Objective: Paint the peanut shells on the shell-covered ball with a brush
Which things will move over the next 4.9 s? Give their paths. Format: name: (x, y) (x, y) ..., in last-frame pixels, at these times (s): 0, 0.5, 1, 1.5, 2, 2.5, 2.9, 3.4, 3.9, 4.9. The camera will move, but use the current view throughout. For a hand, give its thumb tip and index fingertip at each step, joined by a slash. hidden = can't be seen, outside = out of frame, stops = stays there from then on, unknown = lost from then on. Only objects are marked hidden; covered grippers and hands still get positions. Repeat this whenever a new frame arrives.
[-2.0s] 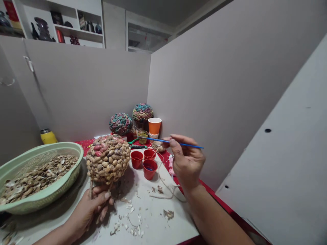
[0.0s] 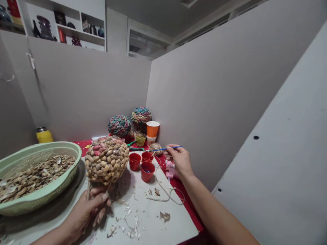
blue paintbrush: (165, 149) (153, 144) (143, 146) (149, 145) (150, 145) (150, 149) (149, 149) (151, 154) (155, 153) (160, 153)
left hand: (110, 193)/(109, 197) (109, 193)/(109, 199) (110, 193)/(110, 201) (108, 195)/(109, 197) (108, 194)/(108, 196) (108, 192)/(107, 193) (109, 192)/(107, 192) (108, 191)/(107, 190) (109, 193)/(107, 188) (110, 193)/(106, 193)
right hand: (166, 144)/(166, 143) (156, 140)/(157, 141) (148, 143)/(147, 143) (155, 141)/(154, 142) (154, 141)/(152, 142) (151, 150)/(152, 147) (150, 152)/(151, 148) (150, 158)/(154, 153) (154, 157)/(159, 151) (157, 156)/(161, 151)

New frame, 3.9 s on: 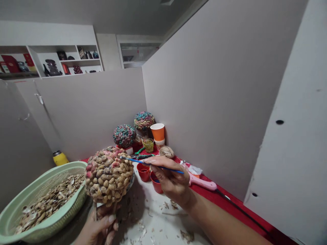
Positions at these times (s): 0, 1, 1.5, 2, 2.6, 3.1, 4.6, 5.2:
blue paintbrush: (151, 165) (156, 165) (158, 166) (161, 164) (151, 163) (150, 159) (151, 159) (151, 167)
left hand: (116, 213)/(117, 207) (116, 213)/(116, 212) (118, 214)/(115, 212) (116, 213)/(116, 211) (117, 215)/(119, 210) (116, 214)/(118, 211) (117, 214)/(120, 215) (119, 216)/(122, 216)
right hand: (153, 168)/(152, 164) (156, 168)/(154, 163) (157, 167)/(154, 162) (161, 164)/(159, 159) (155, 160)/(154, 161) (153, 157)/(152, 159) (156, 153)/(156, 157) (154, 163)/(154, 168)

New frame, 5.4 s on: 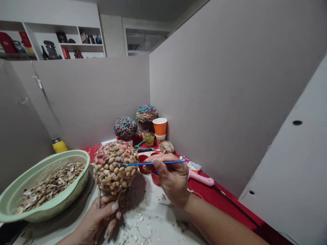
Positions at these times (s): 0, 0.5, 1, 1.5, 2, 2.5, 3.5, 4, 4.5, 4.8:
blue paintbrush: (151, 163) (152, 160) (147, 161) (160, 148) (171, 142) (162, 153) (164, 151) (171, 145) (159, 144) (156, 156)
right hand: (155, 160)/(153, 166) (154, 156)/(153, 162) (151, 160)/(149, 161) (164, 144)/(163, 147) (173, 133)/(172, 140) (161, 149)/(161, 152) (162, 144)/(162, 140) (172, 136)/(172, 135) (162, 143)/(164, 146) (158, 154)/(159, 156)

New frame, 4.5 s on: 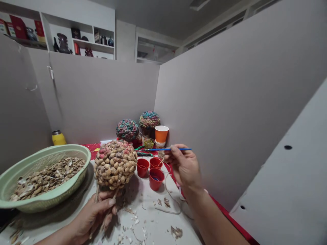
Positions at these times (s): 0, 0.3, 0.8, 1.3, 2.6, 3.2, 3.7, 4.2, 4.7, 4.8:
blue paintbrush: (166, 149) (162, 159) (158, 162) (158, 165) (159, 165) (160, 165) (162, 164) (160, 166) (167, 156) (167, 159)
left hand: (117, 198)/(116, 203) (118, 200)/(116, 202) (118, 200)/(117, 203) (118, 200)/(116, 204) (116, 200)/(117, 199) (117, 200)/(118, 200) (116, 200)/(116, 200) (116, 199)/(117, 196) (115, 197)/(116, 192) (115, 197)/(115, 191)
right hand: (170, 148)/(169, 151) (164, 158)/(164, 160) (162, 162)/(159, 164) (161, 165)/(158, 165) (161, 168)/(160, 164) (161, 168)/(161, 163) (164, 167)/(163, 162) (163, 169)/(163, 165) (170, 160)/(168, 157) (171, 162)/(167, 158)

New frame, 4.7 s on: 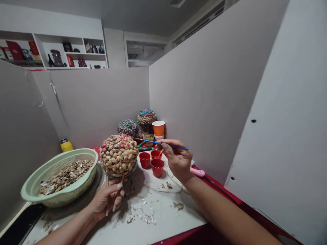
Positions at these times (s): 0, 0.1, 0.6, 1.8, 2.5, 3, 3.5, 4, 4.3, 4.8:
peanut-shell ball on sticks: (119, 155) (117, 155) (117, 154) (122, 158) (119, 157) (116, 155) (120, 152) (113, 149) (115, 151) (121, 153)
blue paintbrush: (159, 143) (159, 144) (150, 164) (150, 155) (152, 151) (153, 147) (151, 150) (153, 148) (156, 153) (148, 149)
left hand: (124, 184)/(124, 181) (124, 184)/(124, 181) (124, 185)/(124, 180) (125, 181)/(127, 186) (123, 178)/(121, 186) (124, 181)/(120, 190) (128, 182)/(126, 183) (121, 177)/(123, 177) (121, 178)/(122, 176) (122, 181)/(125, 180)
right hand: (163, 146)/(161, 143) (162, 146)/(159, 144) (155, 168)/(149, 168) (152, 161)/(150, 157) unknown

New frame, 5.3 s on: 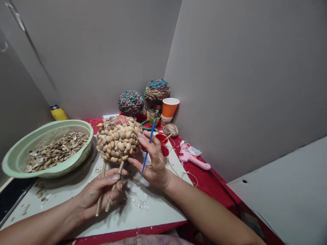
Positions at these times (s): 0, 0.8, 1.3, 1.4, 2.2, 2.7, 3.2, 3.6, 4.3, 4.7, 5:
peanut-shell ball on sticks: (120, 139) (110, 132) (109, 134) (110, 134) (115, 135) (116, 135) (114, 139) (117, 139) (119, 138) (113, 118) (119, 111)
blue paintbrush: (150, 139) (164, 142) (192, 133) (193, 132) (196, 130) (199, 121) (187, 126) (185, 127) (185, 127) (170, 136) (171, 133)
left hand: (121, 177)/(124, 173) (119, 169)/(121, 164) (117, 168)/(119, 164) (118, 168)/(119, 166) (108, 163)/(111, 153) (114, 165)/(111, 151) (115, 169)/(106, 160) (115, 165)/(104, 157) (113, 164)/(104, 152) (117, 153)/(106, 139) (124, 143)/(113, 132)
right hand: (131, 158)/(139, 139) (153, 150)/(154, 136) (182, 144)/(181, 128) unknown

